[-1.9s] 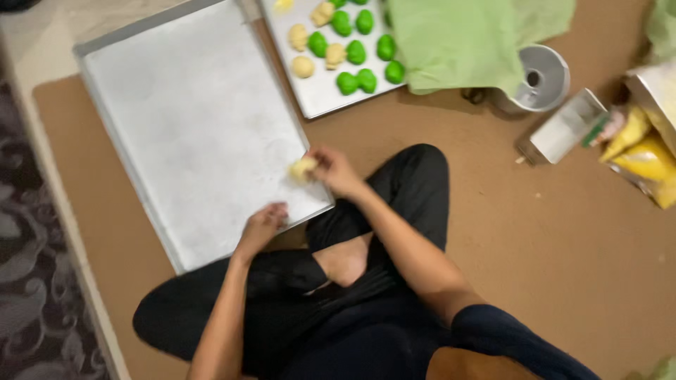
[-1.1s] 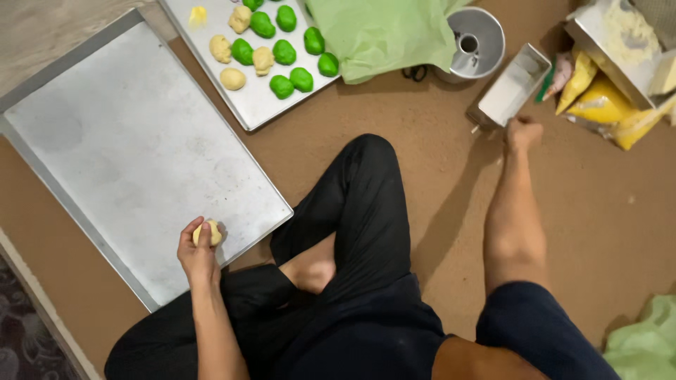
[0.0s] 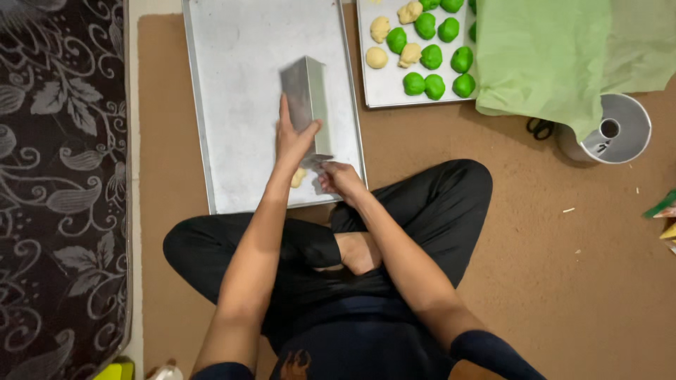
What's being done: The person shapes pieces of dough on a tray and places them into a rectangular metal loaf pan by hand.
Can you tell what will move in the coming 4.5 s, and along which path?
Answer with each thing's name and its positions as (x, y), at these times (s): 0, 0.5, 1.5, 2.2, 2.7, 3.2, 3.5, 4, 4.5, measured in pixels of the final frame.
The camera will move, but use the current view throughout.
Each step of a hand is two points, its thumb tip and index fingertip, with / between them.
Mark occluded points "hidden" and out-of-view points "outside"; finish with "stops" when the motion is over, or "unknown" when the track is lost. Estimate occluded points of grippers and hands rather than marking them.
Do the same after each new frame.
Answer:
rectangular metal loaf pan: (306, 109) (313, 109) (278, 100) (302, 114) (290, 127) (261, 143) (258, 139) (324, 126) (335, 133)
small square tray with grater and cheese: outside outside outside (553, 277) stops
small dab of yellow butter: hidden hidden hidden hidden hidden outside outside (331, 137) hidden
left hand: (324, 124)/(285, 95) (320, 137)/(300, 104) (279, 117)/(252, 96) (301, 134)/(278, 109) (292, 152)/(268, 130) (262, 169)/(241, 149) (248, 167)/(254, 170) (304, 149)/(314, 121) (314, 153)/(324, 127)
right hand: (323, 170)/(318, 172) (491, 198)/(478, 190) outside (576, 325)/(562, 330) (447, 110)/(445, 101) (378, 0)/outside outside (369, 137)/(340, 143) (357, 193)/(335, 169)

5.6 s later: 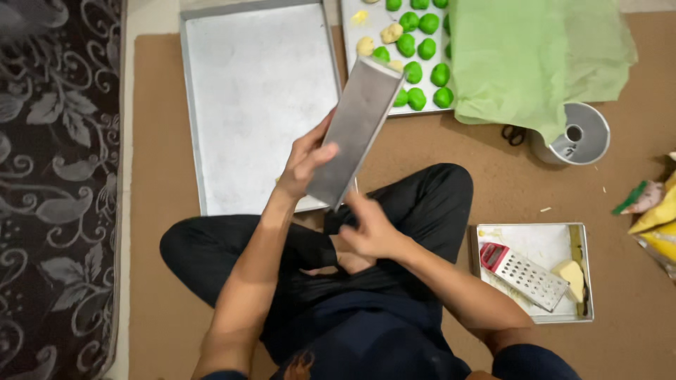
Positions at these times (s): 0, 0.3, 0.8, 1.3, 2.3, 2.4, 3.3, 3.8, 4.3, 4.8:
rectangular metal loaf pan: (356, 132) (352, 147) (367, 160) (373, 176) (332, 192) (340, 199) (380, 189) (354, 183) (342, 183) (344, 179)
left hand: (337, 152)/(344, 114) (339, 160)/(342, 124) (354, 192)/(355, 142) (368, 184)/(369, 152) (320, 203)/(339, 167) (332, 210)/(347, 179) (368, 234)/(367, 167) (336, 183)/(349, 189) (328, 173)/(347, 191) (321, 181)/(340, 190)
right hand: (342, 237)/(334, 195) (338, 240)/(338, 220) (367, 229)/(348, 221) (375, 225)/(369, 218) (456, 197)/(400, 205) (463, 208)/(406, 224) (380, 290)/(358, 270) (384, 217)/(371, 200) (375, 181)/(363, 142) (345, 184)/(353, 146)

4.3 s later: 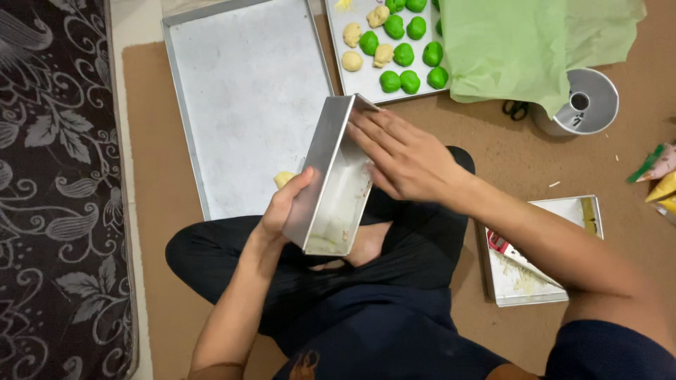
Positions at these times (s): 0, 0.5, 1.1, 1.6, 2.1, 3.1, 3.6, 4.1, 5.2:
rectangular metal loaf pan: (334, 176) (339, 171) (329, 193) (249, 110) (234, 128) stops
piping bag with yellow filling: (664, 187) (664, 187) (664, 187) (664, 187) (664, 187) outside outside outside (591, 225)
left hand: (316, 169)/(337, 184) (312, 177)/(333, 183) (313, 228)/(319, 196) (261, 137)/(256, 124) (233, 137)/(219, 120) (396, 91)/(398, 75) (518, 197)/(515, 190) (506, 214)/(506, 208) (505, 209)/(513, 205)
right hand: (362, 172)/(346, 133) (334, 178)/(339, 138) (457, 161)/(378, 160) (392, 242)/(354, 236) (612, 254)/(634, 253) outside unknown

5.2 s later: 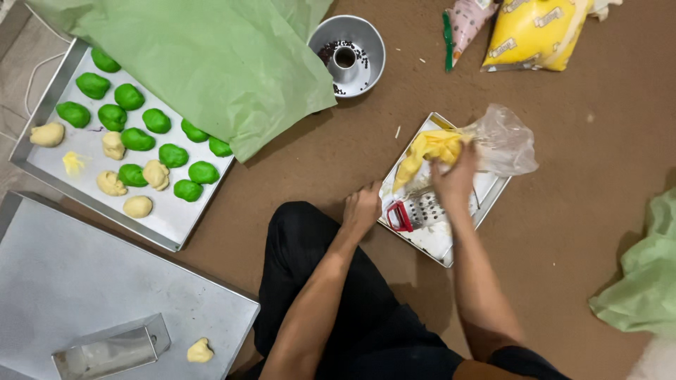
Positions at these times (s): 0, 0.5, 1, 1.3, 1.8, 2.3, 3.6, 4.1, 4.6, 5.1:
black-handled utensil: hidden outside outside outside outside outside outside outside (504, 35) (496, 42)
left hand: (379, 201)/(382, 188) (378, 203)/(380, 193) (378, 192)/(376, 182) (364, 146)/(359, 148) (362, 147)/(354, 148) (363, 146)/(354, 145) (364, 146)/(356, 145) (364, 148)/(356, 147) (368, 153)/(358, 152) (339, 173)/(335, 164)
right hand: (436, 166)/(462, 147) (451, 51)/(464, 46) (483, 55)/(489, 49) (464, 6)/outside outside outside unknown

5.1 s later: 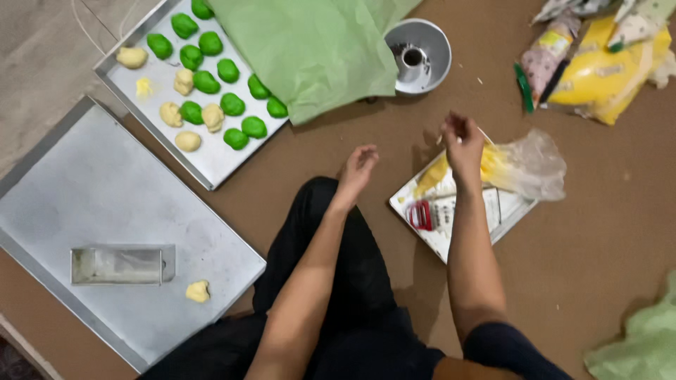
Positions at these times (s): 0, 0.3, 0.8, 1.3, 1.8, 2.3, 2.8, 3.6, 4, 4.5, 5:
pale dough piece: (198, 291) (198, 291) (198, 291) (198, 291) (198, 291) (198, 291) (198, 291) (198, 291) (204, 296) (214, 290) (177, 329)
rectangular metal loaf pan: (122, 265) (122, 265) (122, 265) (122, 265) (122, 265) (122, 265) (122, 265) (122, 265) (122, 265) (122, 265) (107, 277)
green plastic sheet: (315, 53) (315, 53) (315, 53) (315, 53) (315, 53) (315, 53) (330, 19) (352, 66) stops
white and green patterned plastic bag: (628, 19) (628, 19) outside (642, 0) outside (578, 19) hidden hidden hidden hidden hidden
left hand: (383, 160)/(379, 152) (398, 151)/(393, 145) (401, 145)/(392, 138) (403, 144)/(395, 138) (403, 149)/(394, 142) (333, 168)/(330, 154) (216, 311)/(214, 301) (153, 337)/(144, 331) (202, 307)/(190, 310) (194, 314)/(174, 304) (147, 356)/(135, 348)
right hand: (445, 127)/(454, 114) (546, 50)/(548, 46) outside (623, 30)/(620, 29) (588, 59)/(608, 60) (439, 185)/(451, 170) outside/(364, 36) (481, 100)/(479, 94) (408, 241)/(411, 223) (238, 296)/(240, 281) (115, 282)/(122, 276)

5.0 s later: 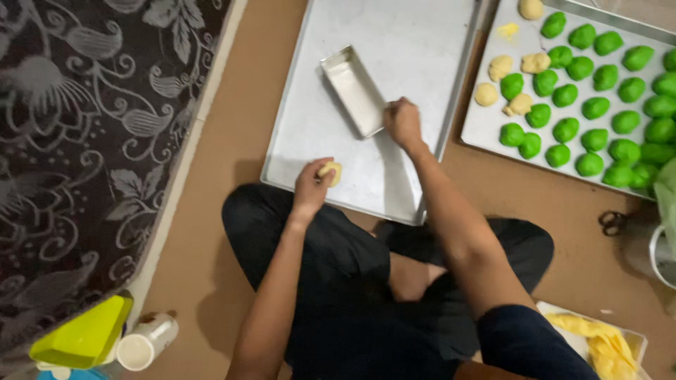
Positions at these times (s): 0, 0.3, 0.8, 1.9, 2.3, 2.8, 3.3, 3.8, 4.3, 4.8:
pale dough piece: (331, 173) (328, 169) (353, 169) (367, 172) (370, 155) (357, 167) (342, 155) (358, 161) (376, 180) (387, 137)
rectangular metal loaf pan: (355, 92) (409, 54) (421, 63) stops
left hand: (337, 171)/(334, 157) (335, 164)/(330, 150) (366, 162)/(361, 153) (378, 187)/(381, 163) (374, 161)/(380, 150) (360, 169)/(359, 157) (344, 153)/(340, 145) (362, 159)/(361, 150) (382, 182)/(385, 164) (382, 145)/(387, 144)
right hand: (382, 108)/(384, 110) (426, 58)/(433, 60) (442, 178)/(445, 171) (424, 100)/(426, 76) (433, 100)/(446, 79) (398, 196)/(421, 170) (377, 186)/(396, 158) (408, 186)/(416, 185) (381, 184)/(383, 166) (394, 151)/(391, 143)

